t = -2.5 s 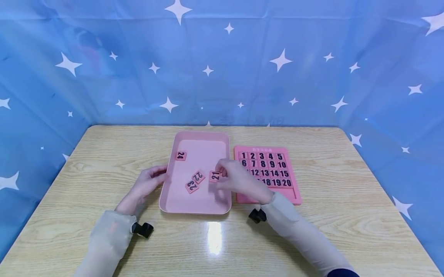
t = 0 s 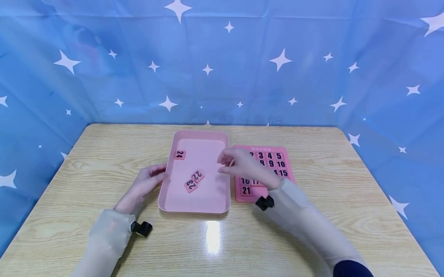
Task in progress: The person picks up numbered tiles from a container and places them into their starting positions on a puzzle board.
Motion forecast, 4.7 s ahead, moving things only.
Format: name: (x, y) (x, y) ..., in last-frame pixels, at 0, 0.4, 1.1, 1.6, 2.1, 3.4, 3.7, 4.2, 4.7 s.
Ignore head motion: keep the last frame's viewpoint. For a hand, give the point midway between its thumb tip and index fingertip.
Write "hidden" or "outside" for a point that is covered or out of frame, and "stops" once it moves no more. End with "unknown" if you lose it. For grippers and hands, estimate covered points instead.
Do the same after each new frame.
pink number 22 tile: (198, 176) (198, 176) (198, 176) (197, 176) (195, 174) (244, 167) (256, 181) (259, 192) (260, 193)
right hand: (224, 169) (198, 166) (201, 167) (203, 174) (202, 175) (250, 171) (262, 184) (261, 195) (265, 197)

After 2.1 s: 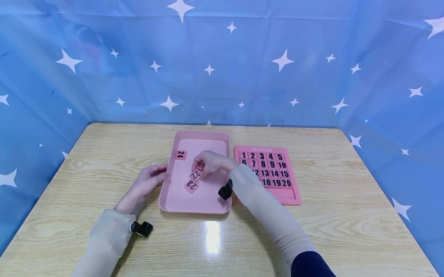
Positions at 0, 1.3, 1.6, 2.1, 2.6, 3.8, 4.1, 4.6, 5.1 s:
pink number 22 tile: (196, 175) (246, 168) (258, 182) (260, 193) stops
right hand: (203, 176) (252, 172) (263, 185) (262, 196) (266, 198) (268, 198) (268, 197) (238, 173) (196, 171)

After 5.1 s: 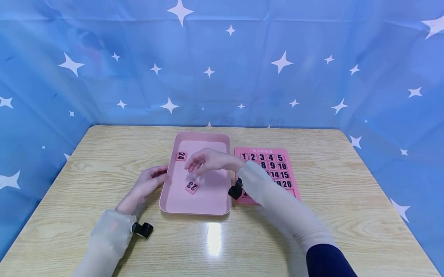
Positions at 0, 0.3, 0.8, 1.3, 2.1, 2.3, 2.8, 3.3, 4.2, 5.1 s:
pink number 23 tile: (192, 187) (192, 187) (192, 186) (191, 186) (187, 173) (190, 163) (212, 158) (241, 165) (272, 194) (269, 193)
right hand: (196, 172) (193, 174) (197, 183) (197, 186) (195, 174) (198, 165) (219, 160) (250, 168) (281, 197) (277, 199)

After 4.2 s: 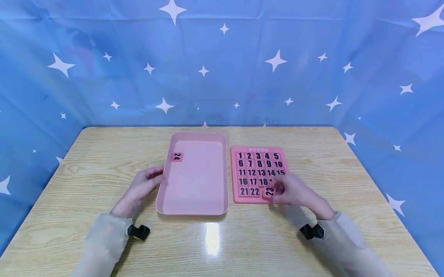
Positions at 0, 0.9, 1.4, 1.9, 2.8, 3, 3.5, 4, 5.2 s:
pink number 24 tile: (177, 157) (177, 157) (177, 157) (177, 157) (177, 157) (177, 156) (177, 156) (183, 148) (250, 155)
right hand: (277, 195) (273, 197) (273, 194) (224, 153) unknown

